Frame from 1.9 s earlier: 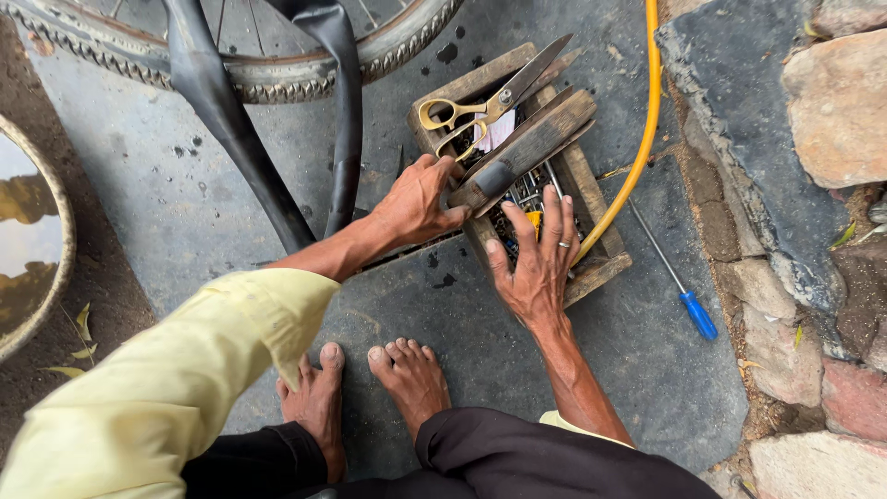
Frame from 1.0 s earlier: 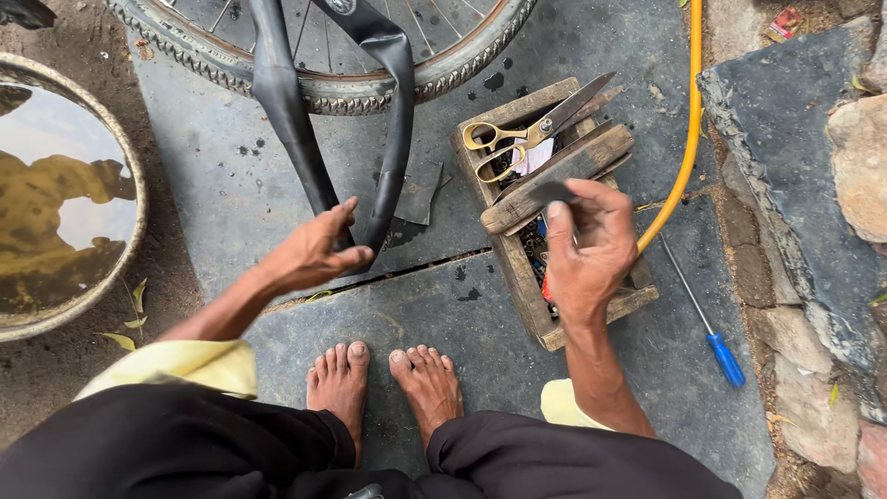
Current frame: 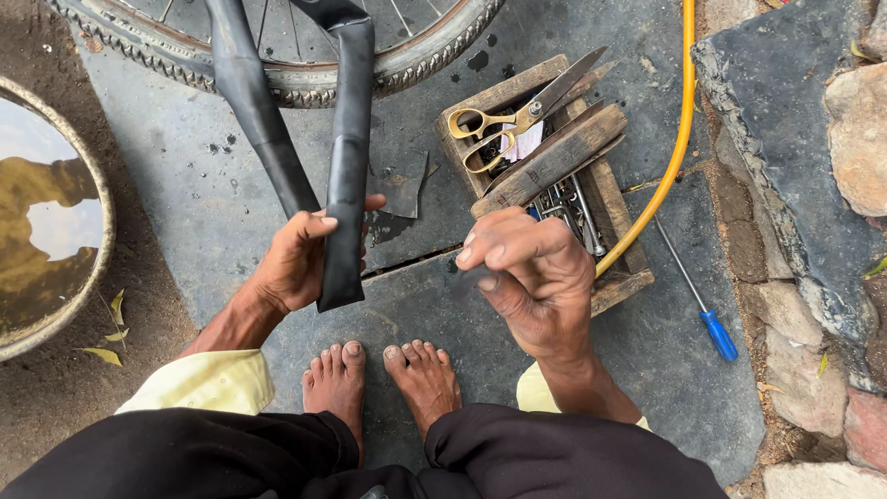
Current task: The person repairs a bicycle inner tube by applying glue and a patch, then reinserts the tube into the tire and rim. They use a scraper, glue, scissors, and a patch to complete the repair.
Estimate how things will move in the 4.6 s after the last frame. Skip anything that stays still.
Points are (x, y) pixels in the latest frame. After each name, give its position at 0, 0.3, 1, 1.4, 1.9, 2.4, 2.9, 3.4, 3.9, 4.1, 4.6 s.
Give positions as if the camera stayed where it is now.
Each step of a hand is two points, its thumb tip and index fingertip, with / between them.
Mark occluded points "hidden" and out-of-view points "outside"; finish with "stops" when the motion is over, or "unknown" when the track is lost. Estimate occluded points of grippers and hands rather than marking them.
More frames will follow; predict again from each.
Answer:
black bicycle inner tube: (349, 159) (369, 166) (366, 162) (364, 160) (368, 162) (379, 160) (385, 166) (390, 164) stops
small dark rubber patch: (464, 263) (463, 240) (467, 270) (462, 268) (450, 203) (438, 208) (456, 196) (411, 213) (392, 217) stops
left hand: (336, 228)/(375, 203) (369, 239)/(377, 202) (363, 247)/(358, 173) (362, 245)/(359, 174) (366, 253)/(364, 181) (373, 259)/(372, 185) (376, 257)/(372, 187) (377, 261)/(378, 189) (382, 263)/(383, 193) stops
right hand: (479, 285)/(500, 257) (478, 251)/(492, 222) (472, 279)/(486, 268) (473, 282)/(479, 264) (442, 220)/(453, 177) (444, 214)/(452, 193) (445, 204)/(451, 192) (408, 210)/(444, 147) (391, 217)/(430, 155) stops

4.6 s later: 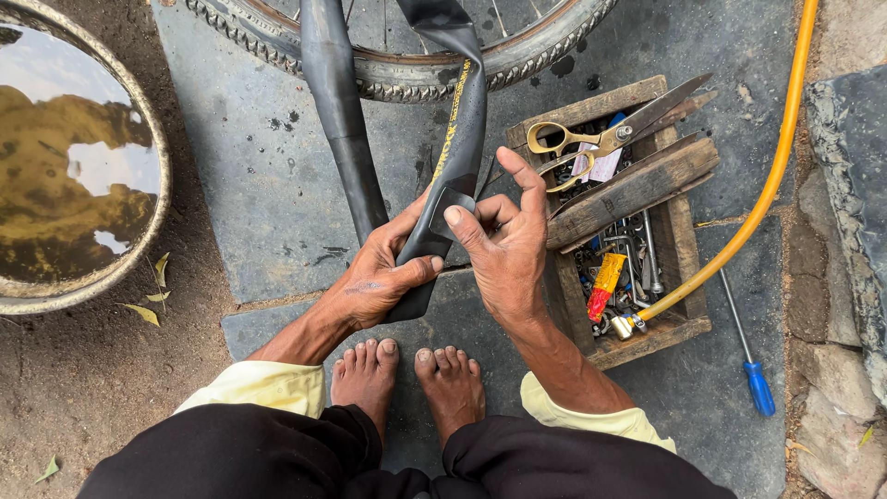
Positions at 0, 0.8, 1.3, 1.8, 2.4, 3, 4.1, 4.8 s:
black bicycle inner tube: (460, 159) (461, 156) (460, 156) (460, 156) (445, 156) (453, 155) (459, 160) (432, 156)
small dark rubber patch: (450, 215) (452, 224) (450, 221) (446, 223) (438, 210) (445, 204) (448, 185) (413, 200)
left hand: (441, 268)/(445, 189) (435, 276)/(454, 203) (426, 274)/(442, 194) (430, 276)/(444, 194) (426, 268)/(439, 197) (427, 275)/(445, 206) (425, 269)/(441, 208) (378, 210)/(409, 225)
right hand: (452, 216)/(502, 156) (457, 194)/(500, 148) (437, 217)/(495, 152) (454, 194)/(495, 150) (430, 232)/(492, 170) (442, 212)/(498, 145) (452, 177)/(455, 184) (670, 173)/(661, 187)

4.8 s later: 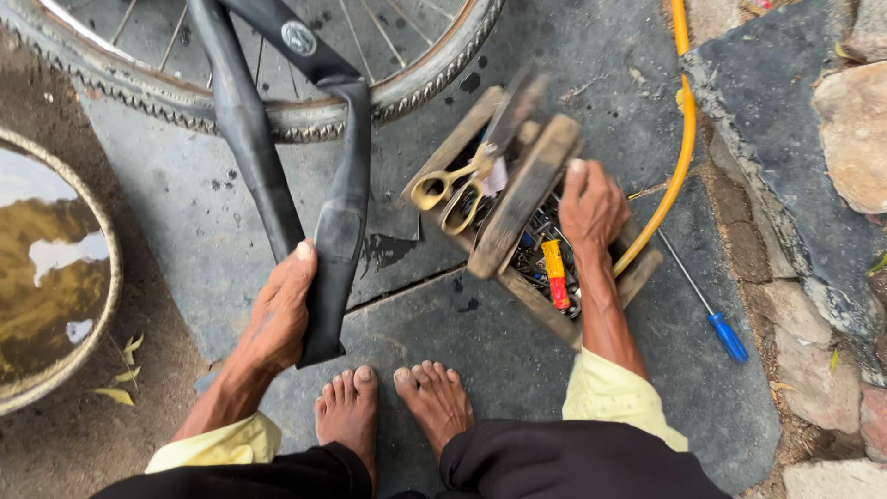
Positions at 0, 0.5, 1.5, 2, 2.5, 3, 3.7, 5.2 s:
black bicycle inner tube: (348, 187) (314, 192) (333, 215) (343, 219) (404, 203) (399, 190) (402, 189) (394, 197)
small dark rubber patch: (338, 230) (299, 230) (327, 251) (342, 259) (381, 246) (385, 240) hidden (389, 233)
brass-handled scissors: (482, 159) (482, 159) (395, 211) (399, 145) (441, 150) (440, 259) (412, 259) (444, 231)
wooden toolbox: (534, 215) (456, 215) (434, 227) stops
left hand: (303, 246)/(341, 255) (260, 254)/(300, 274) (323, 272)/(327, 272) (338, 288)/(343, 287) (372, 270)/(354, 246) (383, 262)/(386, 217) (391, 270)/(390, 209) (380, 253)/(391, 208)
right hand: (580, 163)/(579, 177) (414, 140)/(415, 138) (400, 250)/(440, 230) (390, 178)/(395, 190) (415, 171)/(425, 169) (474, 267)/(473, 240) (447, 264)/(458, 252) (465, 249)/(477, 232)

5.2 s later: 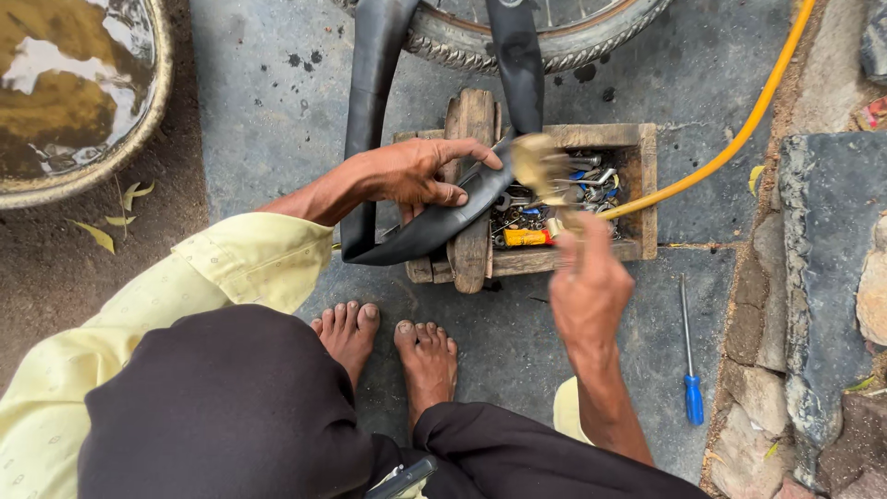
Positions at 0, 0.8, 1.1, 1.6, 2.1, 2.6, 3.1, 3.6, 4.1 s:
black bicycle inner tube: (504, 155) (514, 151) (517, 153) (505, 144) stops
brass-handled scissors: (561, 208) (547, 220) (564, 233) (585, 212) (522, 229) (569, 215) (507, 233) (548, 216) (503, 234)
left hand: (466, 203)/(491, 165) (466, 210)/(492, 163) (467, 209)/(492, 164) (464, 193)/(481, 152) stops
right hand: (557, 233)/(571, 222) (547, 234)/(561, 229) (547, 242)/(562, 235) (572, 237)/(584, 222) (550, 238)/(559, 229) (548, 237)/(559, 234) (529, 243)/(542, 230) (535, 240)/(547, 233) (519, 245)/(533, 235)

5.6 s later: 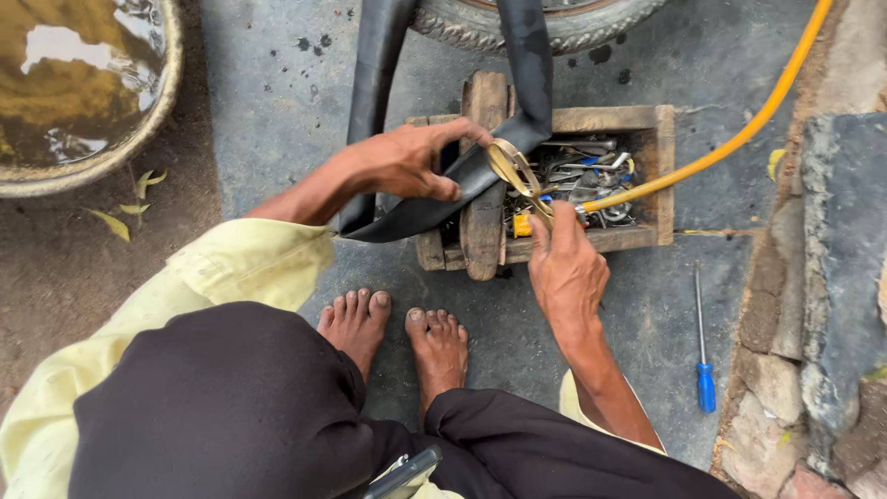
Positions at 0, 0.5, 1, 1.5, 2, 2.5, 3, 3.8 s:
small dark rubber patch: (475, 172) (482, 171) (489, 170) (489, 165) (490, 171) (490, 167) (488, 170) (494, 165)
brass-handled scissors: (538, 204) (527, 211) (575, 204) (525, 220) (568, 235) (529, 230) (554, 225) (521, 217)
left hand: (454, 196)/(485, 144) (469, 183)/(490, 147) (462, 193)/(494, 143) stops
right hand: (525, 222)/(545, 216) (544, 218)/(553, 215) (556, 221)/(571, 208) (529, 238)/(547, 225) (550, 239)/(565, 227) (530, 246)/(547, 237) (532, 231)/(548, 214) (523, 238)/(541, 224)

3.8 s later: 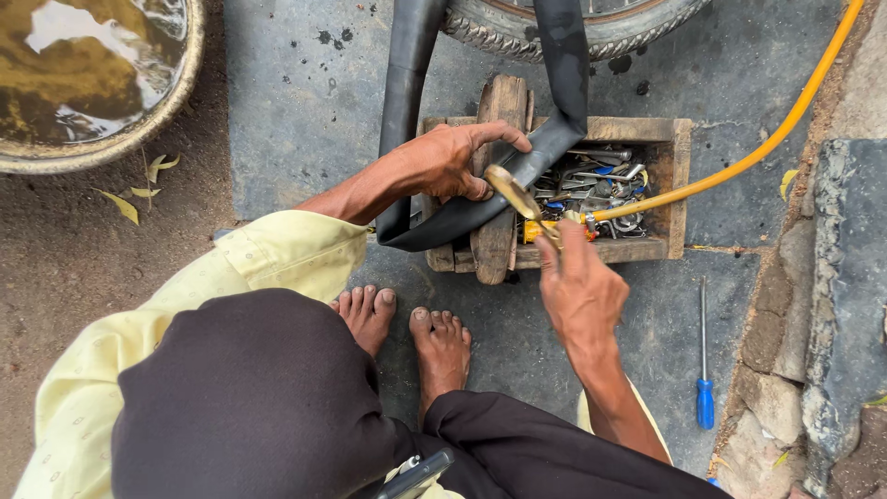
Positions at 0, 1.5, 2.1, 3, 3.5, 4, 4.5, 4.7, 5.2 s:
black bicycle inner tube: (557, 136) (551, 133) (540, 135) (514, 129) (522, 150) (545, 110) (550, 95) (544, 112) (548, 109)
small dark rubber patch: (517, 169) (504, 173) (492, 177) (472, 184) (488, 192) (510, 162) (516, 144) (510, 157) (513, 157)
brass-handled scissors: (542, 223) (567, 202) (560, 203) (662, 209) stops
left hand: (485, 200)/(521, 149) (484, 191)/(508, 145) (483, 185)/(512, 139) (473, 164)/(501, 191) (464, 186)/(493, 210) (492, 167)/(509, 177) (484, 192)/(507, 173) (481, 172)/(490, 174) (477, 198)/(505, 180)
right hand: (542, 244)/(561, 231) (553, 222)/(574, 215) (551, 224)/(577, 213) outside/(684, 460) outside (544, 126)/(517, 147) (548, 112)/(520, 133) (547, 120)/(517, 129) (545, 125)/(518, 140)

